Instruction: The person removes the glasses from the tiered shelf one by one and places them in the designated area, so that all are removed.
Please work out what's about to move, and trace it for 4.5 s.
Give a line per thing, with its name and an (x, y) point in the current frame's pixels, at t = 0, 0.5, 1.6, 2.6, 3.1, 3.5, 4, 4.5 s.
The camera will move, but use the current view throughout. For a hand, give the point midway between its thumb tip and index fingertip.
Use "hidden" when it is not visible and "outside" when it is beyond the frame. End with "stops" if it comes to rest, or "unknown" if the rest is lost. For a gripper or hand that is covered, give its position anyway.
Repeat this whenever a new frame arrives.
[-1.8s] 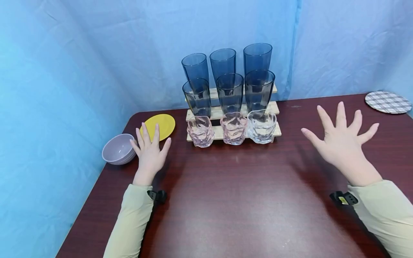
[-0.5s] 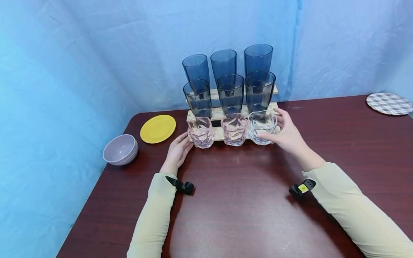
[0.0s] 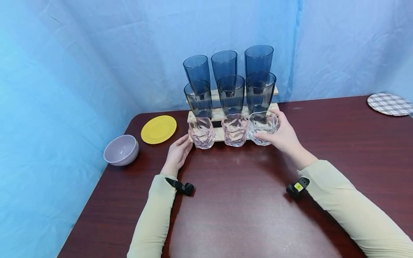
clear faceted glass: (263, 128) (262, 129) (283, 126) (330, 122) (345, 120) (351, 118) (350, 116) (349, 112)
right hand: (266, 121) (265, 122) (284, 119) (332, 112) (348, 110) (356, 107) (359, 109) (360, 106)

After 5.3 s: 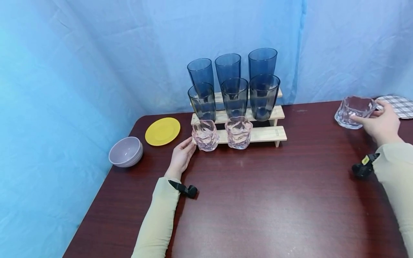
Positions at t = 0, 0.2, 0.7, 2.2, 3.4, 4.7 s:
right hand: (366, 107) (366, 108) (356, 115) (264, 128) (242, 131) (241, 129)

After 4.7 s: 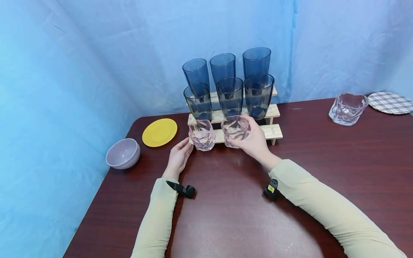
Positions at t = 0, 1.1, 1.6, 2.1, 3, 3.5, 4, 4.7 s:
pink faceted glass: (236, 132) (246, 129) (265, 132) (287, 130) (317, 118) (320, 118) (321, 117) (321, 115)
right hand: (237, 128) (249, 126) (267, 129) (289, 126) (322, 112) (322, 112) (323, 111) (327, 110)

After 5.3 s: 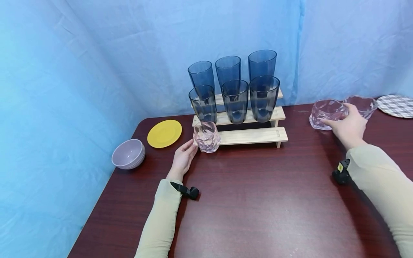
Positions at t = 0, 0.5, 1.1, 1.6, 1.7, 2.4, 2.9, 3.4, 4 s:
right hand: (335, 110) (334, 110) (338, 110) (318, 115) (312, 116) (267, 126) (238, 133) (225, 129) (216, 129)

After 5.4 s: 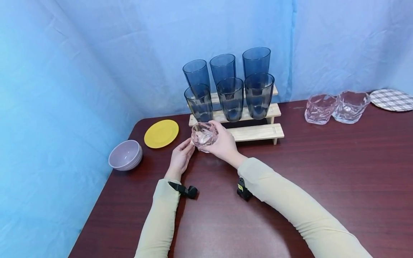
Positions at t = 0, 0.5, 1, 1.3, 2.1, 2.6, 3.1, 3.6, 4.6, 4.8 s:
pink faceted glass: (205, 137) (210, 136) (228, 142) (244, 140) (285, 128) (298, 118) stops
right hand: (207, 134) (212, 134) (230, 139) (246, 138) (285, 125) (299, 113) stops

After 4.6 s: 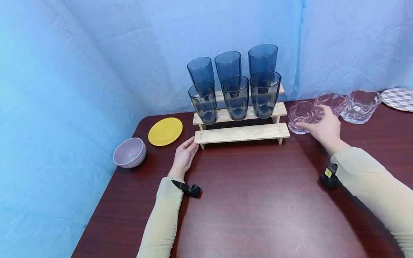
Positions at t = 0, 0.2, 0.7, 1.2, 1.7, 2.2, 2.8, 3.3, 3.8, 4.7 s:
right hand: (310, 113) (309, 111) (309, 109) (308, 109) (309, 108) (310, 109) (304, 105) (293, 91) (280, 85) (272, 87)

